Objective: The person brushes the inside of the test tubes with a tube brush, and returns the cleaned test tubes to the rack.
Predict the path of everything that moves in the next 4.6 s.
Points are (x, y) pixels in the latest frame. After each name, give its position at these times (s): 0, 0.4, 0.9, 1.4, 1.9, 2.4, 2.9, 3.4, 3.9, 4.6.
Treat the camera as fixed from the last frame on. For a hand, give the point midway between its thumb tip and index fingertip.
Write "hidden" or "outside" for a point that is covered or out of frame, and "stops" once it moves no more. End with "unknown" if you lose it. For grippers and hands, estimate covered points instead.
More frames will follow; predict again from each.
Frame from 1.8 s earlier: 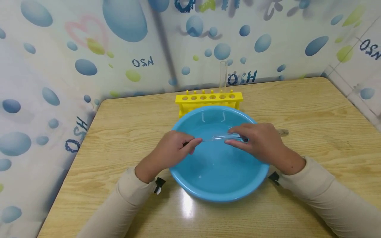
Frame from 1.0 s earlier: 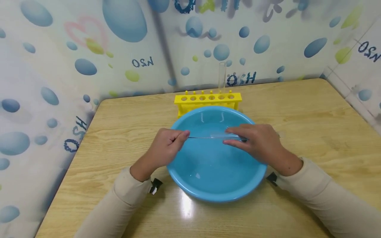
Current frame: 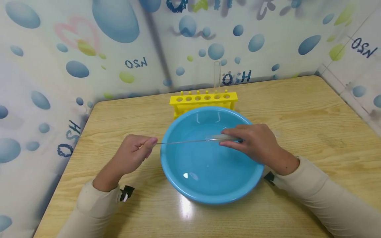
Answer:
wire test tube brush: (190, 141) (186, 142) (187, 141) (200, 141) (215, 141) (227, 139) stops
left hand: (148, 149) (140, 150) (144, 149) (157, 150) (172, 149) (184, 148) (183, 149) (180, 146) (185, 146) (189, 145)

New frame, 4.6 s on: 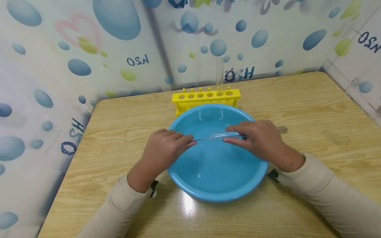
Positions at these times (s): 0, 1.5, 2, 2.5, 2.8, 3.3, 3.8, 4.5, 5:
wire test tube brush: (232, 136) (231, 135) (230, 134) (228, 133) (224, 133) (215, 134) (212, 136) (205, 138) (205, 138)
left hand: (192, 143) (188, 147) (186, 146) (183, 145) (181, 144) (174, 145) (171, 149) (164, 150) (163, 150)

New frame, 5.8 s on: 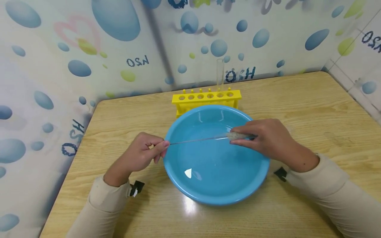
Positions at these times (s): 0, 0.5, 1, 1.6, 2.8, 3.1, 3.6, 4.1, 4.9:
wire test tube brush: (204, 139) (202, 138) (202, 138) (200, 137) (193, 136) (192, 136) (188, 135) (186, 135) (188, 147)
clear glass test tube: (252, 134) (254, 133) (258, 133) (261, 130) (263, 128) (264, 128) (267, 126) (273, 125) (278, 117)
left hand: (161, 152) (160, 151) (160, 151) (157, 150) (148, 150) (146, 150) (141, 148) (139, 148) (142, 149)
right hand: (229, 138) (231, 137) (235, 137) (239, 134) (241, 133) (242, 132) (245, 132) (249, 132) (257, 119)

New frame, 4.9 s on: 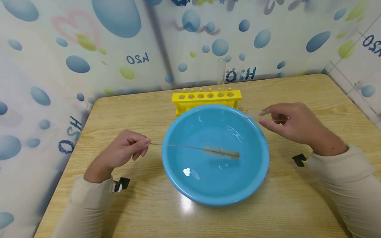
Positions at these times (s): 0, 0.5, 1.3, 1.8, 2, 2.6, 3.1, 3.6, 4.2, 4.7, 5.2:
wire test tube brush: (188, 147) (199, 152) stops
clear glass test tube: (279, 118) (267, 99) (249, 58) (238, 64) (235, 74) (232, 83) stops
clear glass test tube: (221, 81) (221, 81) (221, 81) (221, 81) (221, 81) (221, 81) (221, 81) (221, 83) (223, 78) (226, 59) (246, 37)
left hand: (142, 148) (161, 149) (162, 153) stops
right hand: (258, 120) (257, 99) (239, 63) (230, 66) (228, 74) (226, 84) (224, 84) (218, 83) (219, 80) (222, 62) (236, 47)

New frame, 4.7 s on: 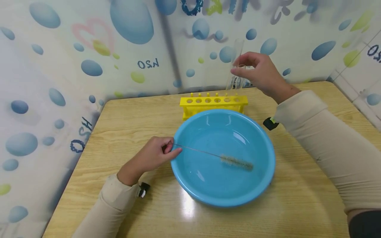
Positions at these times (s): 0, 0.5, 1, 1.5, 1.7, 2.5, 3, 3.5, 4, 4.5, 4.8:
wire test tube brush: (208, 153) (208, 153) (208, 153) (208, 153) (208, 153) (188, 145) (180, 138) (170, 128) stops
clear glass test tube: (235, 65) (255, 45) (277, 78) (275, 122) (265, 126) (260, 133) stops
right hand: (230, 68) (245, 54) (272, 80) (257, 118) (249, 126) (244, 133) (244, 134) (243, 136) stops

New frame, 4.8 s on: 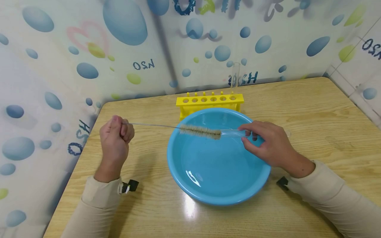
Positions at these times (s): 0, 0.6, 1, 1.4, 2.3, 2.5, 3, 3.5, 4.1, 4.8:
wire test tube brush: (167, 126) (172, 127) (178, 127) (181, 127) (189, 129) (190, 129) (195, 129) (197, 130) (204, 131) (210, 134)
left hand: (115, 126) (123, 127) (131, 129) (133, 131) (142, 134) (143, 134) (146, 137) (149, 139) (156, 142) (165, 146)

